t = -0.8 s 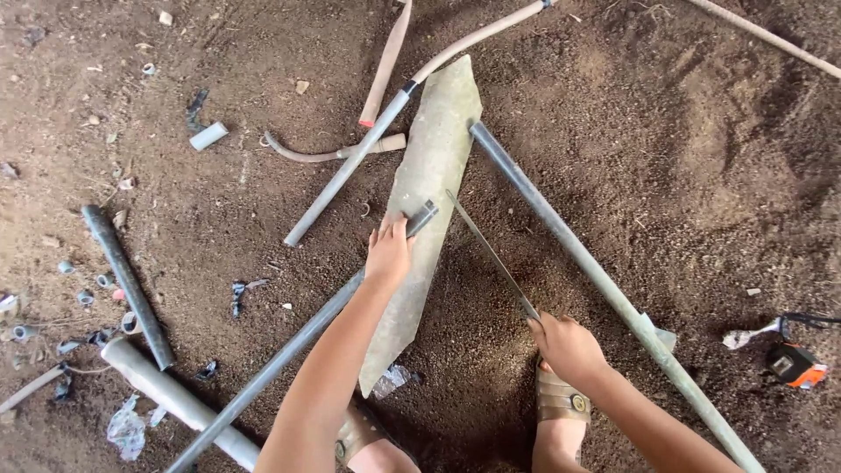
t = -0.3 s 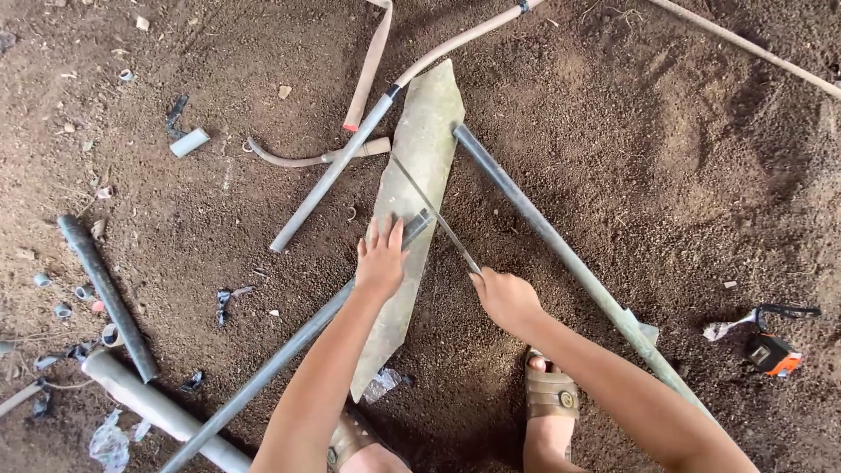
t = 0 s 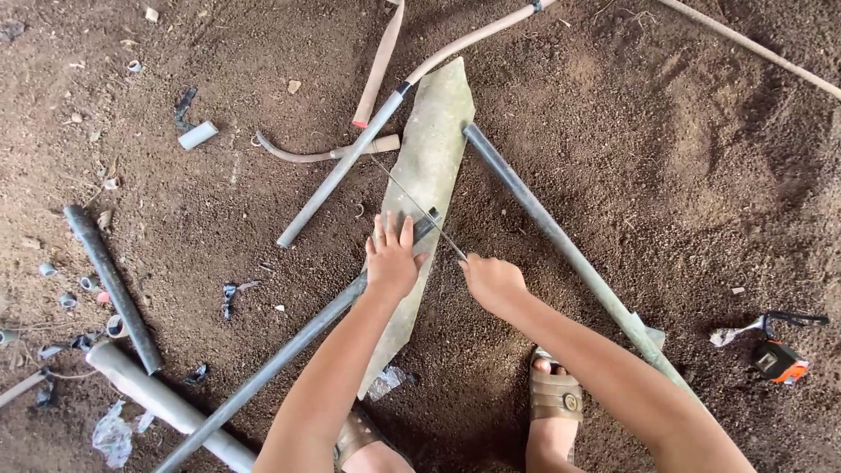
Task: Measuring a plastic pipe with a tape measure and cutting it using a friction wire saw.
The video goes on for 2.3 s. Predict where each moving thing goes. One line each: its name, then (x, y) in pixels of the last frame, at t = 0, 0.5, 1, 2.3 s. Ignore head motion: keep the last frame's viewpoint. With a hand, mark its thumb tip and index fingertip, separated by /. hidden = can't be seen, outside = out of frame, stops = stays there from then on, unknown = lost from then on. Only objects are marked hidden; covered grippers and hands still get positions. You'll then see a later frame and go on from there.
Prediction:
long gray plastic pipe: (297, 343) (292, 348) (281, 329) (296, 351)
thin metal saw blade: (419, 208) (421, 202) (430, 207) (444, 229)
left hand: (426, 255)/(406, 217) (431, 253)/(407, 217) (431, 245)/(414, 217) (417, 238)/(408, 218)
right hand: (465, 269)/(477, 278) (467, 267)/(477, 276) (471, 271)/(482, 282) (485, 289)/(496, 302)

